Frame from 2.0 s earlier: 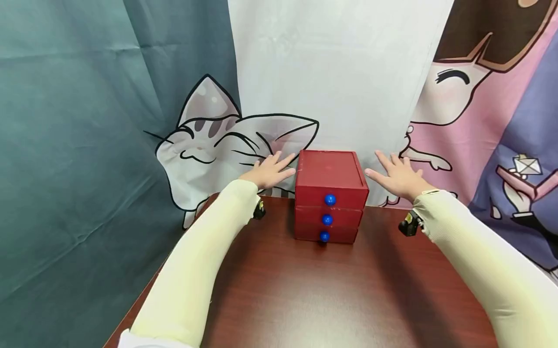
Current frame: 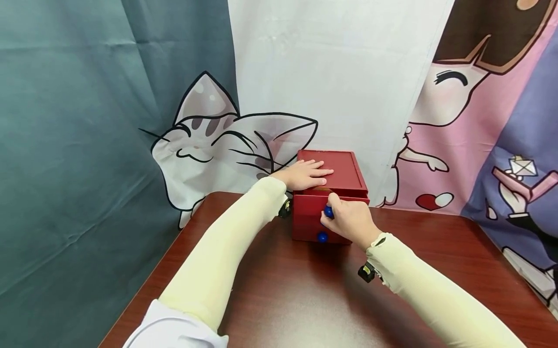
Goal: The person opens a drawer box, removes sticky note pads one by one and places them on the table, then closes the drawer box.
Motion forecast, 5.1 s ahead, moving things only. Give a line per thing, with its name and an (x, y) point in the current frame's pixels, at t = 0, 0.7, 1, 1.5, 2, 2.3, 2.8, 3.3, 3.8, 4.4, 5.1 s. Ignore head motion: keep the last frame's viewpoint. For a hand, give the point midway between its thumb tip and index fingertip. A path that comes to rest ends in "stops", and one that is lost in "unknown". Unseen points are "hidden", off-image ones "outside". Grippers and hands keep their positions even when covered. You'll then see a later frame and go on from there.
red top drawer with blue knob: (330, 208) (330, 211) (331, 214) (332, 219) (333, 225) (334, 229) stops
pale pink sticky note pad: hidden hidden (317, 202) (317, 204) (317, 210) (317, 214) (316, 214) (316, 214) (313, 214) (314, 211) (314, 201)
yellow-green sticky note pad with white back: hidden (321, 193) (322, 196) (325, 199) (326, 205) (326, 208) stops
right hand: (328, 212) (329, 216) (330, 219) (329, 225) (330, 233) (332, 239) (334, 224) (320, 215) (319, 217) (318, 216) (316, 206)

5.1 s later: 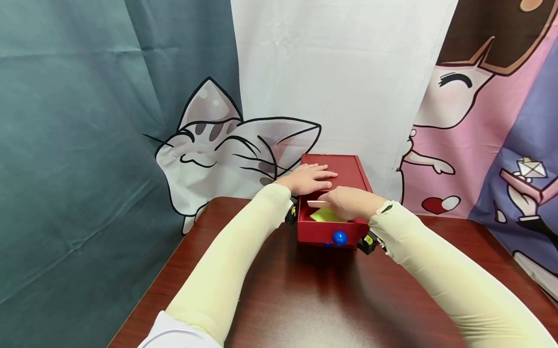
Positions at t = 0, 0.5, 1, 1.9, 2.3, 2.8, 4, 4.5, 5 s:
pale pink sticky note pad: (319, 204) (330, 200) (363, 188) (403, 199) (399, 215) (396, 228) (385, 237) stops
right hand: (320, 210) (329, 204) (366, 191) (406, 203) (406, 219) (408, 232) (380, 250) (384, 245) (379, 234)

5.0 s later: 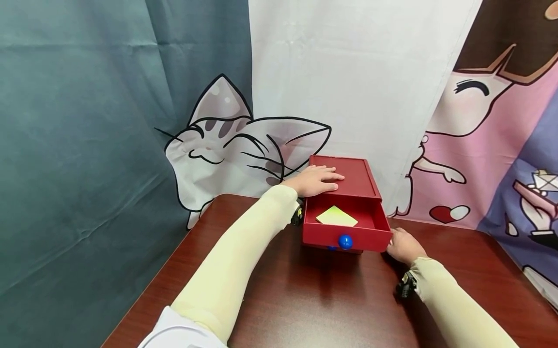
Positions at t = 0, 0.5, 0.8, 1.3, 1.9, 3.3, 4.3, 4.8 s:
yellow-green sticky note pad with white back: (337, 217) (337, 217) (337, 217) (337, 217) (335, 217) (339, 208) (351, 201) (376, 189)
right hand: (385, 239) (391, 198) (381, 178) (342, 208) (339, 224) (338, 215) (357, 205) (382, 192)

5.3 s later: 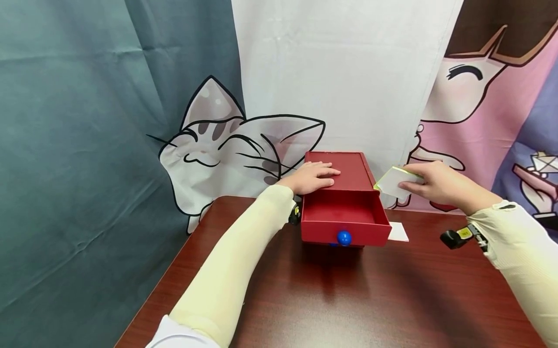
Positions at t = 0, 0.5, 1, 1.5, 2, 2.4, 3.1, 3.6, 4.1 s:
yellow-green sticky note pad with white back: (395, 184) (410, 196) (420, 218) (423, 229) (418, 248) (411, 267) (407, 269) stops
right hand: (399, 184) (414, 198) (422, 219) (424, 229) (419, 244) (410, 261) (403, 262) (403, 257) (399, 220)

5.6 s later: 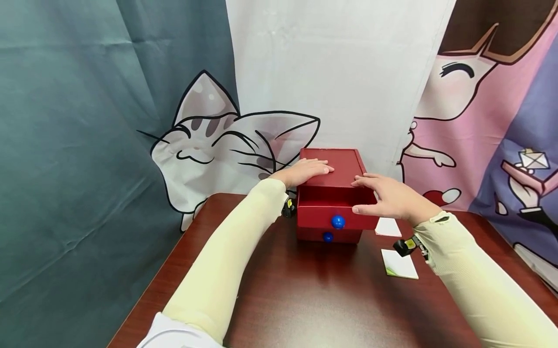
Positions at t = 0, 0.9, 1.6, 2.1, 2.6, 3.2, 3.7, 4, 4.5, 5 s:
red top drawer with blue knob: (338, 218) (335, 206) (335, 200) stops
red middle drawer with blue knob: (330, 232) (330, 232) (330, 232) (330, 232) (330, 232) (330, 232) (330, 232) (330, 232) (330, 232) (336, 216)
left hand: (331, 170) (332, 169) (333, 165) (330, 164) (332, 167) (335, 177) stops
right hand: (352, 198) (352, 193) (353, 191) (352, 190) (348, 190) (344, 189) (350, 190) (353, 189) (353, 206) (330, 219)

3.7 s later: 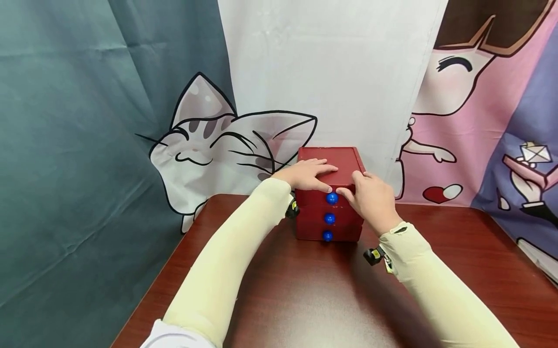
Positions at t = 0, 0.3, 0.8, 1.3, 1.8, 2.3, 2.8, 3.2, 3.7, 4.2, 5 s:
red middle drawer with blue knob: (330, 217) (330, 217) (330, 217) (330, 215) (330, 216) (331, 222) (332, 227) (332, 229) (332, 234) (332, 238) (333, 244)
right hand: (347, 188) (350, 187) (350, 204) (329, 218) (329, 218) (330, 225) (331, 230) (331, 234) (331, 240) (332, 245) (333, 251)

